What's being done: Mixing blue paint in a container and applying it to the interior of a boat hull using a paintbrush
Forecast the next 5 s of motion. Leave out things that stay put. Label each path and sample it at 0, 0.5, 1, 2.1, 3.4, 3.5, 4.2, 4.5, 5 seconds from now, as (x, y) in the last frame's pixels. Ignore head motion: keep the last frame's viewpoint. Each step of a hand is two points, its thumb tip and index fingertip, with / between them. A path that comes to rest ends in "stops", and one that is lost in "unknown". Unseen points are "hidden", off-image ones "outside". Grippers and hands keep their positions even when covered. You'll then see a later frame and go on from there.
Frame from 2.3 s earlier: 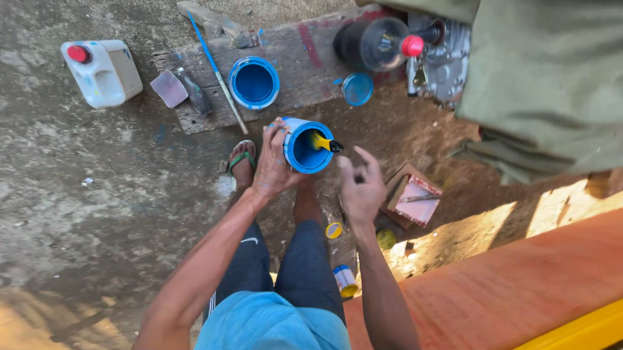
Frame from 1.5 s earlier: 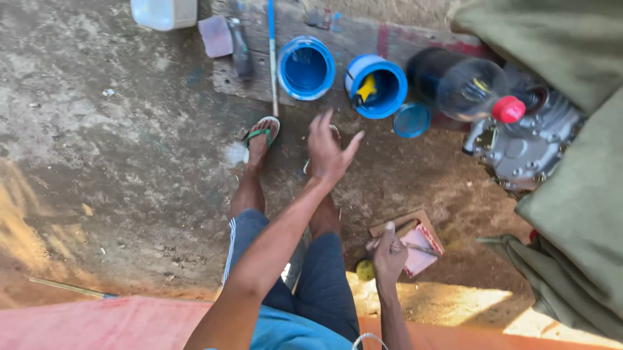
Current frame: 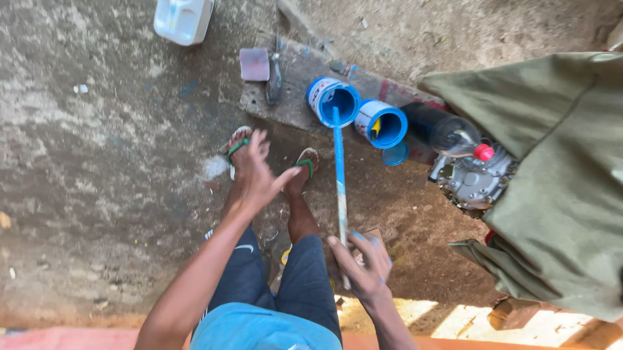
open blue paint can: (333, 102) (339, 102) (331, 121) outside outside outside outside outside outside
wooden stirring stick: (341, 194) (377, 230) (399, 252) outside outside outside outside outside outside
left hand: (298, 171)/(259, 133) (347, 119)/(316, 80) (345, 138)/(307, 101) outside outside outside outside outside outside

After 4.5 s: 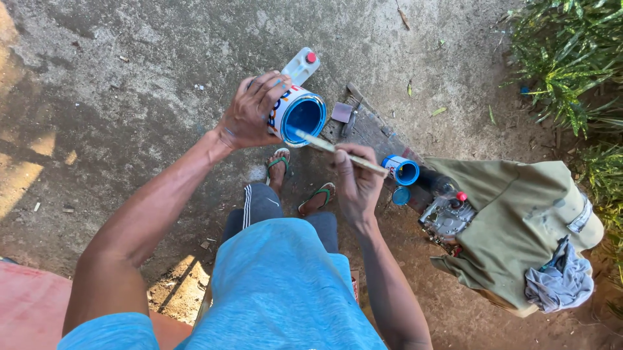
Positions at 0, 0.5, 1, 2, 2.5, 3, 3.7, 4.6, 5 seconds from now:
open blue paint can: (296, 115) (295, 116) (294, 117) (270, 126) (265, 148) (250, 182) (240, 200) (234, 222) (233, 227)
wooden stirring stick: (338, 152) (336, 152) (345, 141) (322, 155) (297, 154) (284, 188) (262, 189) (252, 200) (256, 210)
left hand: (294, 128)/(294, 82) (283, 131)/(294, 81) (284, 130)/(294, 84) (282, 140)/(265, 106) (282, 167)/(240, 137) (265, 194)/(220, 182) (260, 206)/(210, 206) (258, 224)/(206, 233) (257, 227)/(205, 240)
right hand: (338, 154)/(336, 149) (333, 152)/(333, 149) (347, 144)/(345, 140) (323, 153)/(321, 152) (301, 156)/(301, 146) (279, 186)/(282, 184) (259, 190)/(258, 183) (250, 202)/(247, 192) (250, 213)/(251, 204)

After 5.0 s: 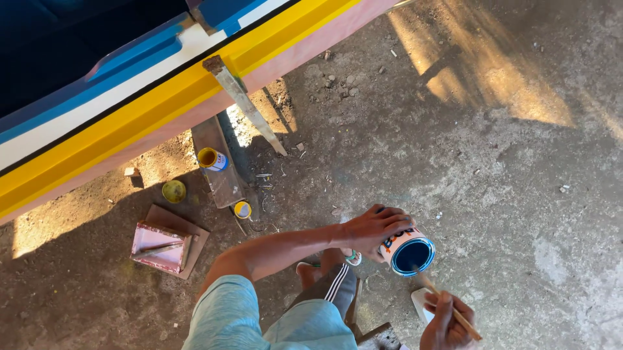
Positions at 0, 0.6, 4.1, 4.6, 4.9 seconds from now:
open blue paint can: (406, 249) (401, 245) (131, 222) (126, 222) (127, 226)
wooden stirring stick: (444, 299) (437, 297) hidden hidden (168, 227)
left hand: (385, 262)/(412, 225) (380, 258)/(406, 220) (144, 235)/(117, 208) (137, 234)/(113, 208) (139, 240)/(114, 215)

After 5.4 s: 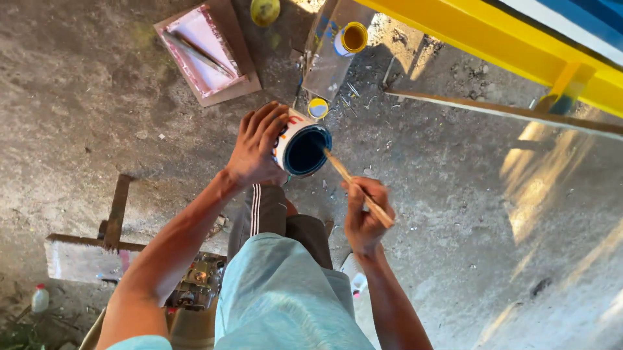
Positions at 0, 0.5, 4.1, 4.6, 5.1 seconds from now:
open blue paint can: (300, 145) (299, 153) (299, 70) (287, 80) (337, 98)
wooden stirring stick: (354, 185) (337, 197) hidden (350, 120) (354, 148)
left hand: (298, 172)/(287, 117) (292, 164)/(287, 127) (299, 95)/(297, 41) (286, 103)/(284, 49) (327, 94)/(341, 69)
right hand: (356, 189)/(354, 187) (343, 195)/(337, 196) unknown

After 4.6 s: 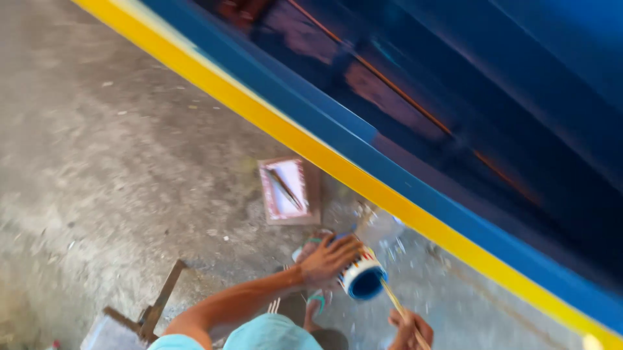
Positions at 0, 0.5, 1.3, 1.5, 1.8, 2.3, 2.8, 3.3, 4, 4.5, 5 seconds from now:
open blue paint can: (359, 272) (397, 302) outside outside outside outside outside outside outside outside outside
wooden stirring stick: (402, 311) outside outside outside outside outside outside outside outside outside outside
left hand: (354, 288)/(363, 250) (389, 295)/(405, 281) outside outside outside outside outside outside outside outside outside
right hand: (408, 314)/(411, 312) outside outside outside outside outside outside outside outside outside outside

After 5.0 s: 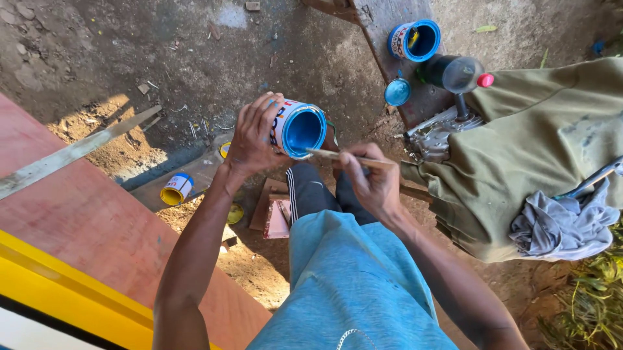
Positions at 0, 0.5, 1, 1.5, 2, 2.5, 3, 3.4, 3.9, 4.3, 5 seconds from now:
open blue paint can: (297, 127) (293, 128) (289, 128) (278, 122) (269, 125) (265, 126) (263, 129) (262, 131) (261, 128) (262, 126) (254, 116)
wooden stirring stick: (346, 157) (338, 162) (335, 159) (331, 160) (322, 152) (317, 151) (316, 161) (306, 169) (304, 163) (311, 166) (298, 156)
left hand: (298, 145)/(284, 102) (287, 143)/(285, 99) (278, 142)/(282, 96) (267, 138)/(271, 93) (259, 140)/(262, 95) (255, 141)/(257, 96) (252, 144)/(254, 99) (251, 144)/(254, 100) (250, 143)/(254, 100) (249, 141)/(253, 97) (245, 133)/(248, 85)
right hand: (346, 155)/(344, 155) (343, 157)/(340, 158) (337, 157)/(335, 156) (328, 156)/(326, 154) (323, 155)/(319, 155) (317, 157)/(314, 154) (309, 161)/(307, 162) (304, 163)/(302, 161) (306, 159)/(305, 158) (306, 161)/(303, 161) (300, 151)/(298, 151)

